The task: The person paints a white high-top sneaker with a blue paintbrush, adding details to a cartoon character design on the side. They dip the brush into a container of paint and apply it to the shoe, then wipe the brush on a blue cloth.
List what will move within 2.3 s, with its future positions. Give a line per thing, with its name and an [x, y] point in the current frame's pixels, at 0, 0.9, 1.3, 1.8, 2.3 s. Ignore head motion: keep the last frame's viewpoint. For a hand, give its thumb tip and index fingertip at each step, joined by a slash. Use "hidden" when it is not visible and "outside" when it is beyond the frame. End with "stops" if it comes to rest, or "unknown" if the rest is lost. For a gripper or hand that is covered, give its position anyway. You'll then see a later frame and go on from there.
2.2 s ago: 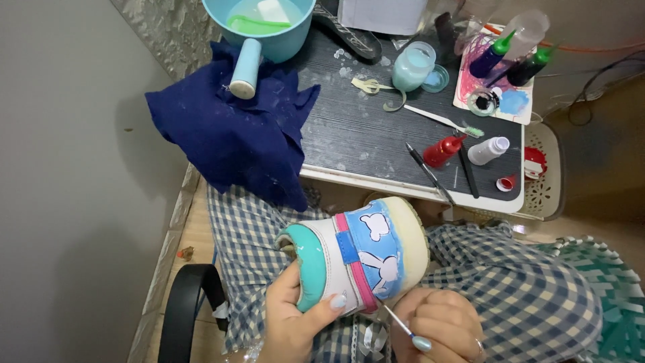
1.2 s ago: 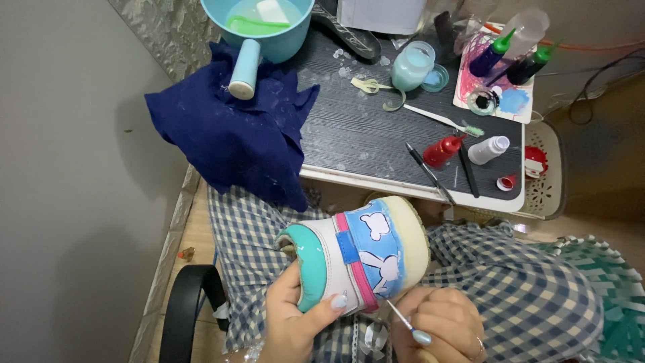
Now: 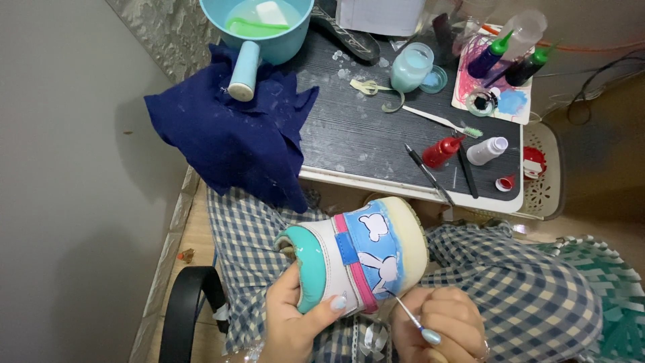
white painted high-top sneaker: [354, 258] [353, 258] [337, 246] [342, 250] [355, 258]
thin blue paintbrush: [417, 324] [439, 331] [522, 284] hidden hidden
left hand: [342, 295]/[337, 254] [340, 292]/[337, 251] [319, 253]/[320, 219] [316, 253]/[318, 218] [333, 267]/[335, 233]
right hand: [437, 342]/[423, 321] [464, 356]/[451, 337] [510, 279]/[501, 271] unknown

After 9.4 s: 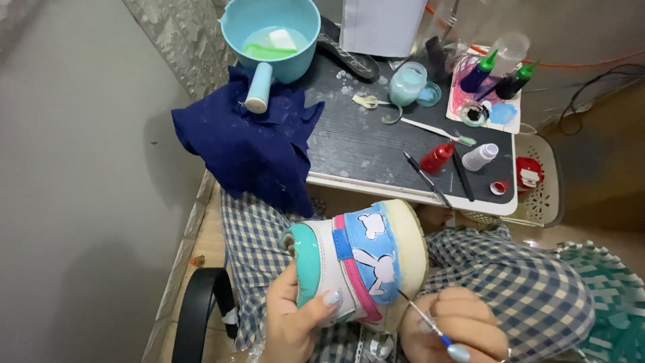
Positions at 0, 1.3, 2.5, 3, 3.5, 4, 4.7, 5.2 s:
thin blue paintbrush: [439, 334] [416, 322] [417, 321] [420, 321] [422, 319] [431, 325] [441, 321] [438, 316]
left hand: [335, 294]/[337, 250] [337, 293]/[339, 253] [337, 293]/[337, 255] [336, 294]/[338, 257] [338, 294]/[338, 256] [339, 293]/[339, 257] [359, 311]/[348, 264] [360, 312]/[349, 264]
right hand: [461, 362]/[447, 336] [427, 340]/[419, 328] [430, 323]/[420, 328] [432, 348]/[421, 327] [435, 344]/[422, 325] [449, 360]/[429, 331] [456, 348]/[436, 328] [451, 349]/[437, 325]

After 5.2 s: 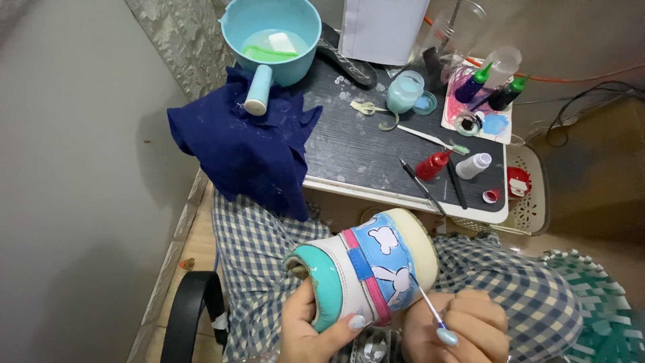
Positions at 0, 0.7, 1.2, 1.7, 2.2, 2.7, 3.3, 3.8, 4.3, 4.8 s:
white painted high-top sneaker: [363, 270] [357, 247] [337, 246] [300, 247] [297, 255] [299, 258] [295, 250] [291, 253] [292, 250] [387, 143]
thin blue paintbrush: [439, 322] [642, 310] [531, 116] [519, 116] [521, 116] [526, 117] [535, 102] [454, 67] [435, 68] [459, 60]
left hand: [361, 317]/[348, 269] [330, 262]/[312, 259] [314, 250]/[300, 251] [271, 252]/[279, 232] [265, 241]/[256, 267] [272, 250]/[263, 270] [269, 249]/[250, 261] [265, 254]/[247, 262] [264, 246]/[246, 258] [388, 140]/[342, 143]
right hand: [453, 355]/[438, 331] outside/[625, 317] [526, 110]/[525, 116] [515, 111]/[518, 124] [514, 114]/[518, 127] [516, 113]/[516, 124] [522, 98]/[507, 100] [445, 67]/[443, 68] [425, 71]/[426, 73] [447, 63]/[445, 67]

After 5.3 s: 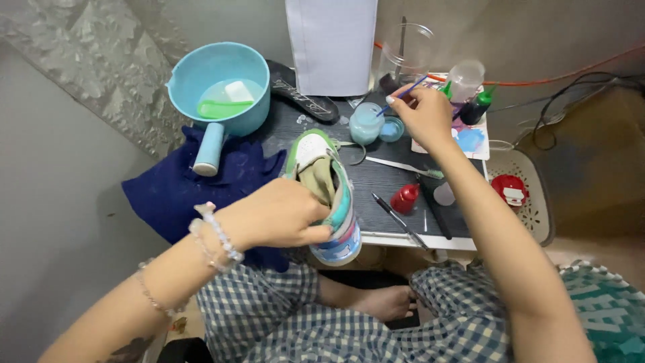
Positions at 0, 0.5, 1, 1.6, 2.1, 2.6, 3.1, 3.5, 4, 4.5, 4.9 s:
thin blue paintbrush: [403, 94] [404, 90] [431, 67] [230, 281] [249, 263] [234, 294] [284, 280] [280, 274] [255, 296] [246, 312] [240, 297]
dark blue cloth: [197, 192] [197, 192] [197, 192] [197, 192] [118, 245] [122, 242] [114, 246] [103, 255] [92, 254] [89, 247] [114, 243]
left hand: [339, 231]/[302, 228] [359, 247]/[336, 238] [222, 279]/[220, 275] [197, 269]/[205, 268] [233, 255]/[227, 263] [225, 246]/[227, 253] [217, 247]/[220, 245] [222, 265]/[225, 249] [232, 269]/[232, 266] [228, 266]/[231, 255] [217, 266]/[218, 249]
right hand: [393, 100]/[393, 97] [400, 86]/[404, 92] [424, 60]/[424, 66] [223, 283]/[222, 276] [248, 264]/[247, 259] [225, 293]/[222, 290] [292, 282]/[284, 277] [286, 272]/[279, 268] [254, 299]/[252, 295] [242, 313]/[238, 309] [252, 311]/[255, 305]

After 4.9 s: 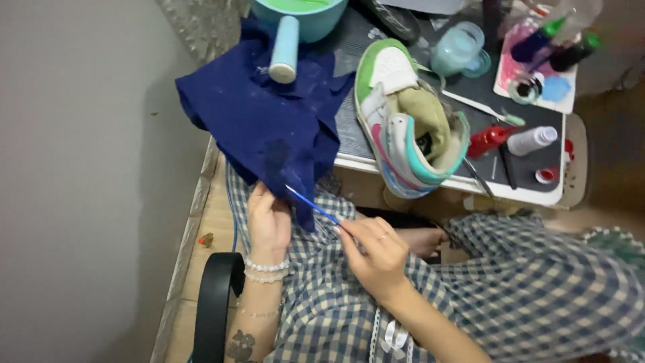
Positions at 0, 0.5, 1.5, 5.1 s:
thin blue paintbrush: [324, 214] [325, 214] [340, 226] [592, 318]
dark blue cloth: [266, 119] [269, 117] [267, 124] [456, 151]
left hand: [277, 183]/[277, 166] [275, 179]/[275, 173] [264, 174]/[264, 169] outside/[428, 344]
right hand: [338, 228]/[341, 223] [338, 221]/[336, 224] [354, 239]/[354, 240] [573, 313]/[582, 317]

